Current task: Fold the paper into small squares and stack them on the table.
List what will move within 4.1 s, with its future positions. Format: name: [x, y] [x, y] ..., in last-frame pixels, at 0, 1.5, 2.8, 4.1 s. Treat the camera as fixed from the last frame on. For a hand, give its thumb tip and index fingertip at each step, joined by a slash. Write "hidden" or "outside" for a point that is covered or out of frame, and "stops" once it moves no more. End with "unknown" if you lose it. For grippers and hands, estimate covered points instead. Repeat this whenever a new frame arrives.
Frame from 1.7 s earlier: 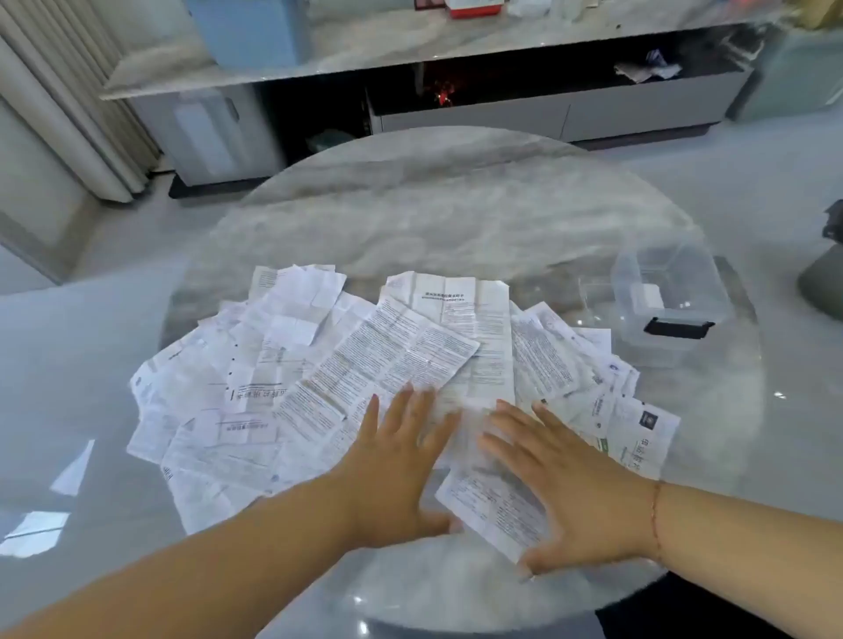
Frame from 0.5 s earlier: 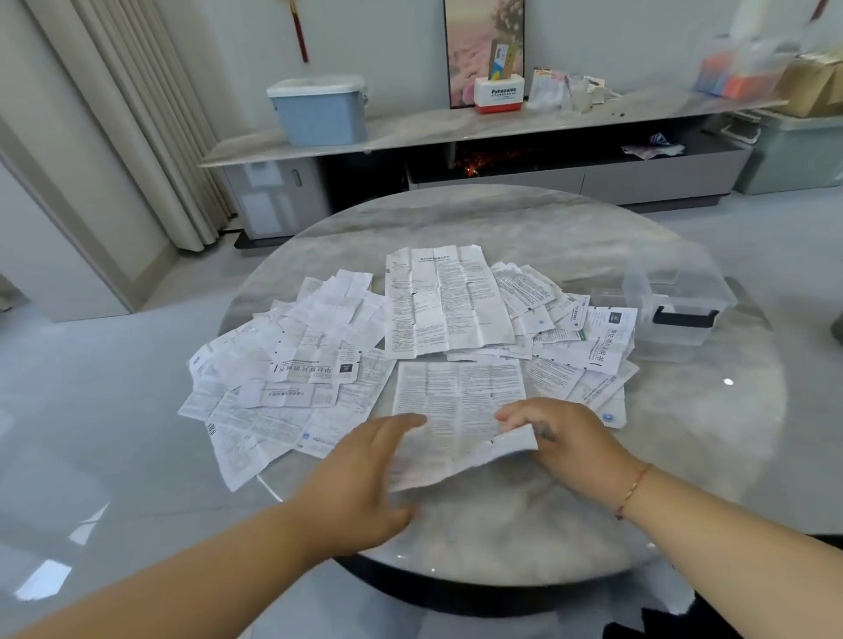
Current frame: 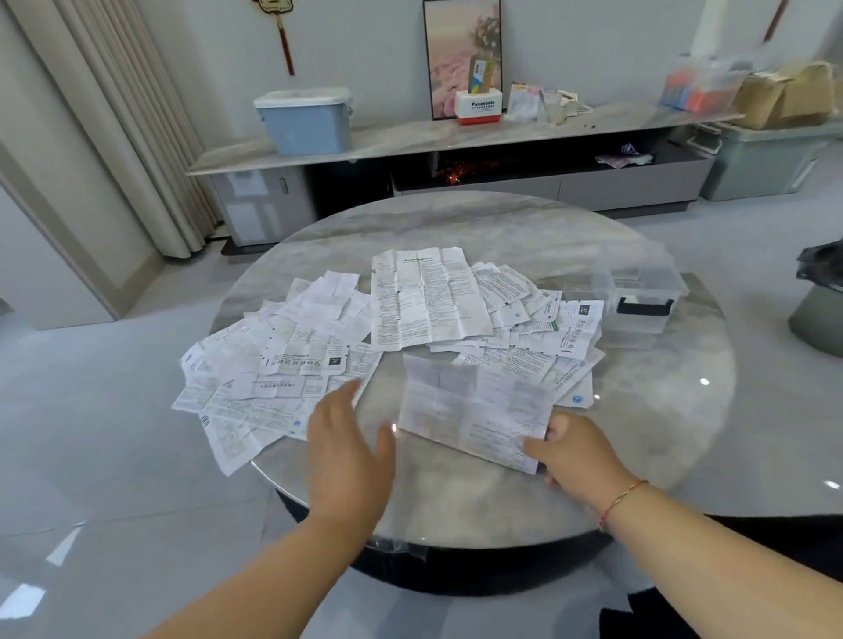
white leaflet with dense print: [474, 412] [474, 435] [469, 440] [505, 434]
bunch of loose printed leaflets: [537, 336] [537, 336] [537, 336] [432, 312]
left hand: [388, 418]/[360, 379] [455, 471]/[469, 469] [455, 442]/[449, 421] [505, 463]/[505, 447]
right hand: [518, 443]/[513, 431] [488, 467]/[504, 401] [479, 435]/[488, 434] [425, 334]/[438, 329]

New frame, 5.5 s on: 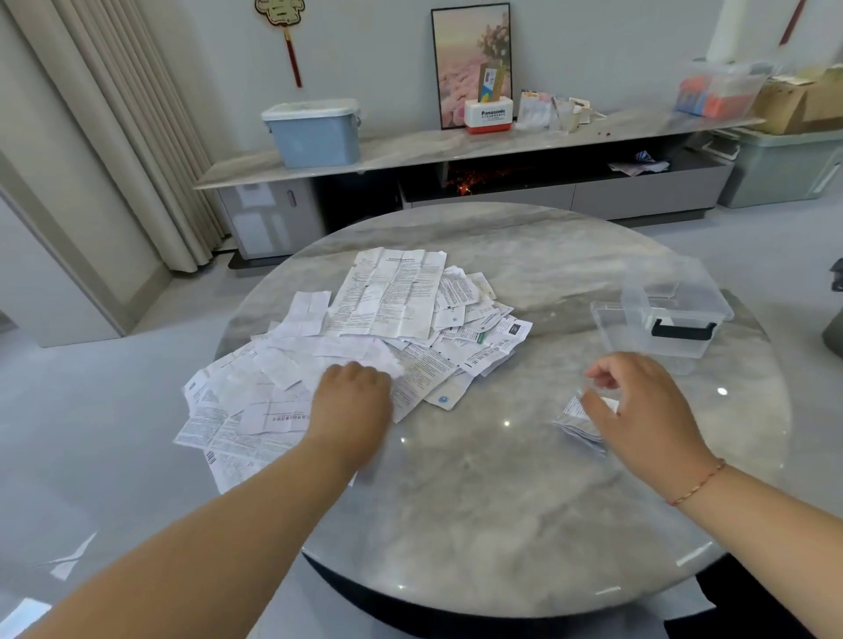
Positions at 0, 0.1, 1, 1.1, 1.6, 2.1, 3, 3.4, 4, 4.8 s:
white leaflet with QR code: [345, 361] [392, 389] [493, 458] [493, 464] [486, 463] [494, 460] [491, 474] [493, 470] [506, 502] [526, 452]
left hand: [367, 396]/[370, 407] [418, 447]/[419, 460] [464, 510]/[448, 448] [483, 542]/[483, 485] [443, 494]/[454, 477] [472, 523]/[483, 467] [470, 487]/[469, 462] [483, 488]/[478, 486] [484, 492]/[479, 471] [516, 460]/[508, 444]
right hand: [583, 396]/[589, 380] [543, 451]/[547, 392] [523, 476]/[535, 430] [516, 479]/[532, 435] [529, 490]/[529, 493] [513, 470]/[523, 453] [505, 475]/[523, 456] [500, 486]/[497, 476] [516, 485]/[518, 487] [525, 446]/[546, 463]

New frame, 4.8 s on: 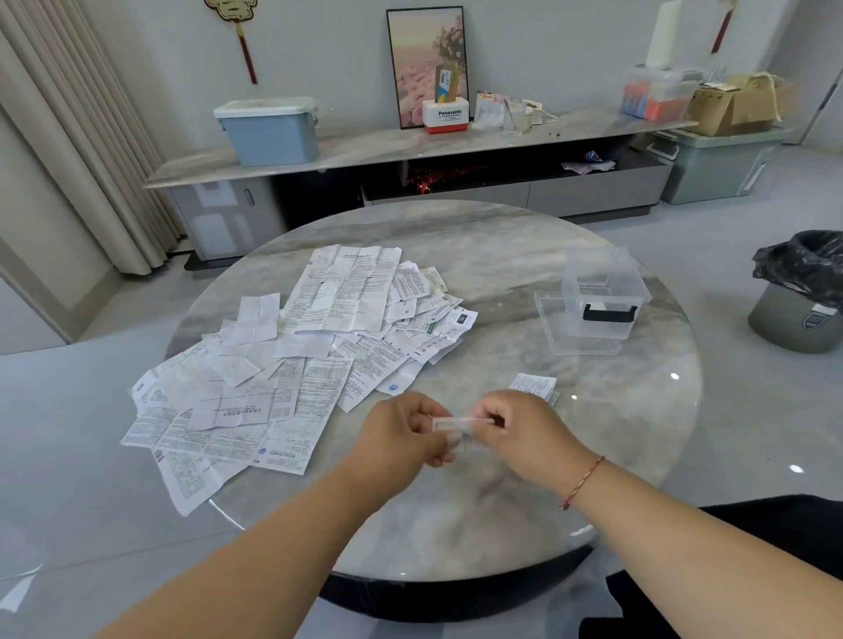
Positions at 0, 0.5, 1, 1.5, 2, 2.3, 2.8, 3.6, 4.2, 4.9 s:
white leaflet with dense print: [533, 390] [529, 406] [525, 376] stops
white leaflet with QR code: [461, 427] [537, 384] [573, 374] [569, 379] [563, 384] stops
white leaflet with bold title: hidden hidden hidden [242, 364] [238, 366] [266, 356] [421, 443] [455, 450] [448, 468] [439, 459]
left hand: [453, 435]/[446, 421] [515, 418]/[512, 412] [536, 399]/[508, 373] [294, 374]/[266, 356] [262, 367]/[252, 367] [257, 365]/[265, 378] [453, 492]/[445, 488] [443, 498]/[450, 473] [438, 482]/[426, 454] [432, 479]/[434, 482]
right hand: [462, 423]/[479, 436] [547, 378]/[555, 395] [582, 372]/[582, 390] [529, 347]/[533, 342] [448, 433]/[455, 425] [449, 429]/[455, 426] [462, 475]/[446, 472] [472, 452]/[479, 455] [460, 466]/[458, 463] [450, 477]/[454, 438]

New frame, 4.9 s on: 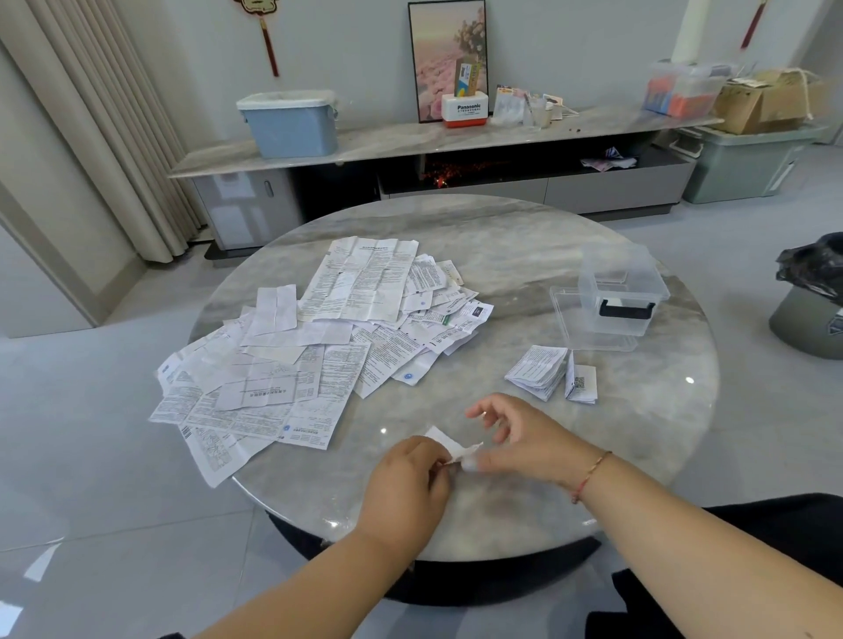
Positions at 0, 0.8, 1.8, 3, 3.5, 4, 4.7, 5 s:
white leaflet with bold title: [452, 447] [447, 445] [596, 376] [597, 394] stops
small white leaflet: [275, 308] [275, 308] [275, 308] [442, 437] [462, 455] [452, 451] [459, 439] [466, 437]
left hand: [443, 466]/[446, 469] [441, 452]/[430, 443] [341, 358]/[347, 354] [441, 461]/[452, 400] [435, 493]/[458, 453] [432, 452]/[435, 428] [448, 442]/[447, 454] [442, 420]/[446, 432]
right hand: [462, 464]/[466, 427] [443, 451]/[442, 433] [594, 353]/[602, 343] [465, 453]/[464, 454] [462, 466]/[468, 419] [468, 451]/[476, 446] [463, 436]/[460, 437] [485, 422]/[487, 429]

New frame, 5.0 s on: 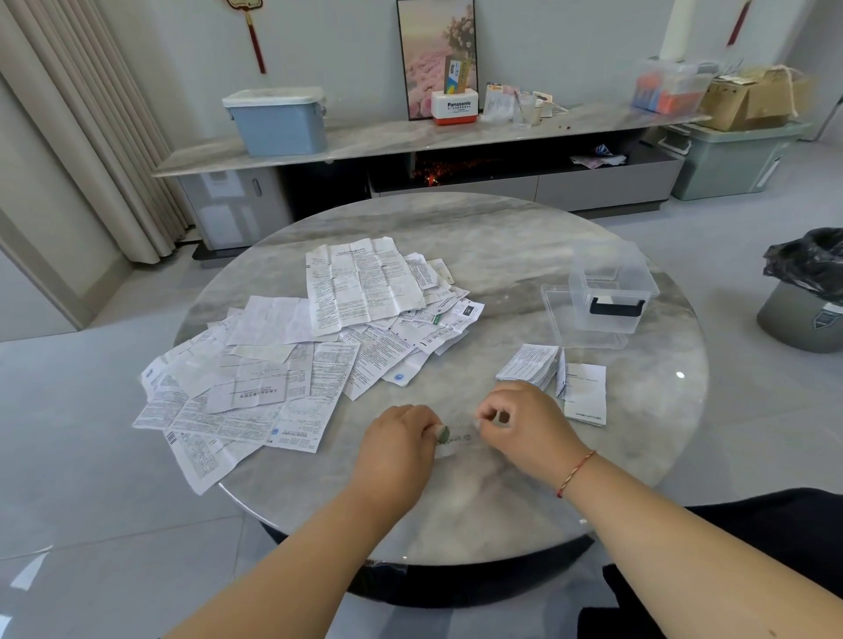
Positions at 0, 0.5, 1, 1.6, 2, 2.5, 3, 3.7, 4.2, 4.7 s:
small white leaflet: [457, 437] [480, 400] [544, 379] stops
large creased off-white leaflet: [361, 283] [361, 283] [363, 274] [396, 372] [422, 473] [443, 475] [445, 471] [449, 478] [454, 457] [453, 463]
left hand: [433, 421]/[437, 433] [385, 350]/[368, 331] [362, 327]/[361, 330] [383, 447]/[389, 428] [364, 434]/[355, 392] [443, 562]/[449, 555] [373, 473]/[371, 464] [411, 503]/[429, 494] [448, 526]/[453, 485] [426, 468]/[423, 461]
right hand: [476, 422]/[478, 430] [477, 416]/[481, 398] [484, 398]/[498, 389] [482, 442]/[463, 370] [473, 454]/[481, 452] [521, 405]/[541, 386] [476, 459]/[486, 417] [484, 526]/[460, 471] [488, 462]/[490, 437] [463, 464]/[464, 451]

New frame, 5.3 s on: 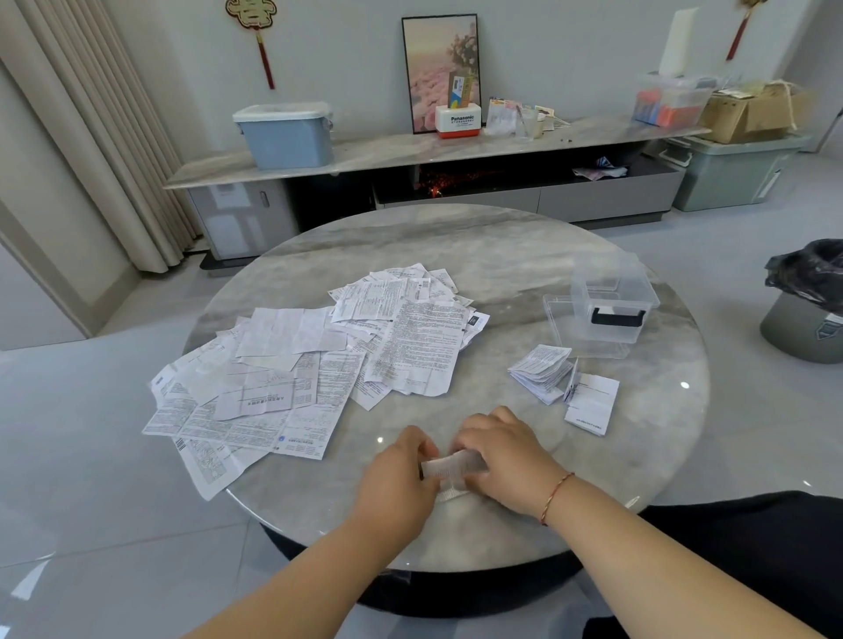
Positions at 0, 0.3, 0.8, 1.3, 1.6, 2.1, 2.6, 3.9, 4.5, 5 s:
large creased off-white leaflet: [452, 469] [456, 470] [575, 387] [574, 396] stops
white leaflet with printed tables: [420, 348] [420, 348] [421, 346] [419, 419] [425, 445] [424, 454] [446, 469] [442, 475] [449, 469] [577, 382]
left hand: [441, 475]/[433, 460] [434, 449]/[437, 456] [462, 414]/[456, 398] [409, 517]/[443, 497] [420, 527]/[436, 491] [387, 501]/[416, 485] [400, 468]/[398, 433] [444, 479]/[414, 463] [429, 446]/[423, 465] [334, 448]/[320, 428]
right hand: [449, 475]/[447, 455] [456, 453]/[474, 466] [590, 398]/[598, 388] [461, 476]/[441, 458] [460, 460]/[460, 443] [465, 519]/[455, 406] [464, 454]/[477, 459] [441, 470]/[449, 437] [456, 453]/[474, 473] [577, 394]/[589, 393]

